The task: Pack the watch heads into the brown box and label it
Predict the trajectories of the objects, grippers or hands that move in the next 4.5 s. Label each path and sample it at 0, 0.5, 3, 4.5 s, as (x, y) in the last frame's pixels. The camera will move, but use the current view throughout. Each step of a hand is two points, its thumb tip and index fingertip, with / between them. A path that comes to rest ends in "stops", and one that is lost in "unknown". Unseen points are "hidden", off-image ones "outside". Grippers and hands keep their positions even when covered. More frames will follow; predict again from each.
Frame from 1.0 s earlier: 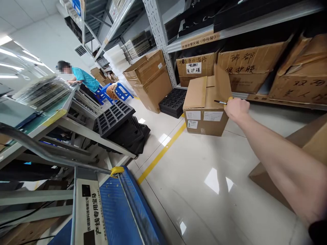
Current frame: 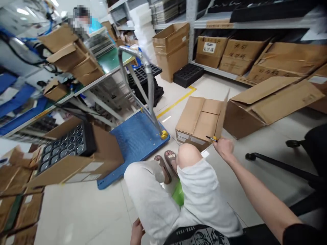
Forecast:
small cardboard carton with white labels: (201, 122) (209, 141) (176, 141) (176, 141)
flat brown box: hidden hidden (207, 146) (228, 147)
black marker pen: (211, 139) (238, 150) (223, 126) hidden
right hand: (215, 140)/(219, 143) (230, 147)/(226, 144) (226, 127)/(223, 128) unknown

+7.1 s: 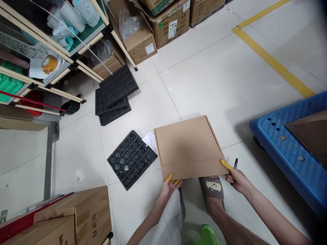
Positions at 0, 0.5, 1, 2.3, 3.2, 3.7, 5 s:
flat brown box: (189, 148) (189, 143) (184, 145) (180, 132) stops
white foam sheet: hidden hidden hidden (186, 146) (173, 123) (177, 117) (168, 114)
black marker pen: (236, 165) hidden hidden hidden (197, 114) (200, 131) (202, 150)
left hand: (172, 174)/(174, 173) (176, 170)/(176, 167) (159, 169)/(158, 166) (164, 132)/(163, 126) (134, 126)/(136, 120) (167, 147)/(166, 138) (140, 172)/(141, 164)

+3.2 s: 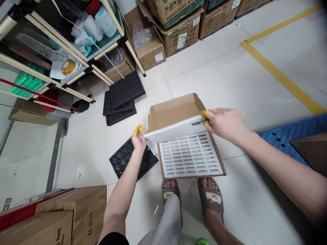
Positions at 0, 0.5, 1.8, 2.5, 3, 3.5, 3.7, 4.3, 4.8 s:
white foam sheet: (176, 129) (182, 124) (174, 119) stops
black marker pen: (200, 122) (203, 140) (204, 159) (167, 150) (149, 146) (187, 163) (185, 158) (171, 138) (169, 142)
black watch head: hidden hidden (143, 169) (138, 159) (136, 164) (158, 158) (164, 156) (163, 141) (164, 142)
black watch head: hidden hidden hidden (141, 156) (149, 149) (178, 165) (176, 162) (168, 138) (167, 141)
left hand: (139, 129)/(141, 124) (169, 152)/(169, 143) (140, 174)/(142, 167) (138, 161)/(136, 159) (136, 164)/(134, 161) unknown
right hand: (205, 120)/(206, 116) (205, 141)/(202, 134) (200, 157)/(202, 163) (144, 155)/(145, 153) (151, 153)/(150, 149) (178, 164)/(178, 161) (177, 159)/(177, 156) (170, 139)/(168, 136) (172, 143)/(170, 142)

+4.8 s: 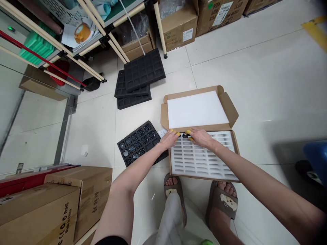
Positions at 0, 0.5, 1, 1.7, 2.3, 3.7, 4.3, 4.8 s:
black marker pen: (188, 136) (187, 138) (187, 138) (189, 136) (179, 139) hidden hidden hidden
black watch head: (185, 135) (185, 136) (185, 136) (182, 136) (177, 139) (180, 146) (181, 142) (181, 142)
black watch head: hidden hidden hidden hidden hidden (146, 164) (144, 165) (140, 160)
left hand: (176, 138)/(179, 136) (173, 138)/(176, 139) (173, 138)/(177, 139) (175, 138)/(179, 138) (161, 160)/(167, 155) (177, 170)/(178, 166) (145, 165)/(144, 162) (145, 161)/(144, 156)
right hand: (190, 137)/(188, 136) (191, 139)/(189, 137) (191, 138)/(189, 136) (187, 137)/(185, 135) (181, 141)/(178, 138) (187, 147)/(179, 143) (155, 159)/(156, 157) (157, 156)/(157, 151)

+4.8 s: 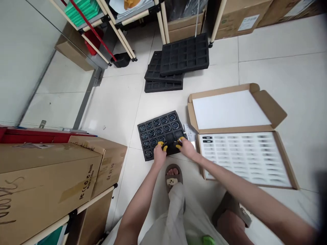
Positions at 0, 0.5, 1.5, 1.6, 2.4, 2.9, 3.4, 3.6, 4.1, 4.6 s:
black marker pen: hidden (255, 160) (247, 163) (241, 157) hidden hidden (206, 150) (199, 150) (184, 151) (170, 153)
black watch head: (163, 146) (214, 143) (211, 144) stops
black watch head: (179, 144) (238, 157) (229, 159) (226, 155) (213, 148) (210, 147) stops
black watch head: (148, 154) (148, 154) (148, 154) (148, 154) (148, 154) (149, 153) (147, 154) (149, 154) (148, 157) (141, 144)
black watch head: (158, 152) (158, 152) (158, 152) (158, 152) (158, 152) (158, 152) (158, 152) (158, 152) (156, 153) (171, 150)
left hand: (166, 148)/(166, 143) (210, 143)/(214, 142) (207, 146)/(208, 148) (207, 146)/(211, 147) (169, 164)/(173, 162) (155, 158)/(158, 155) (150, 155)/(151, 152) (149, 156)/(149, 153) (149, 157)/(148, 154) (149, 142)/(145, 138)
right hand: (181, 146)/(181, 142) (242, 158)/(241, 156) (233, 160)/(233, 158) (229, 156)/(230, 153) (215, 151)/(211, 148) (215, 150)/(211, 149) (206, 151)/(203, 148) (176, 158)/(174, 154) (160, 153)/(159, 151) (176, 156)/(171, 151)

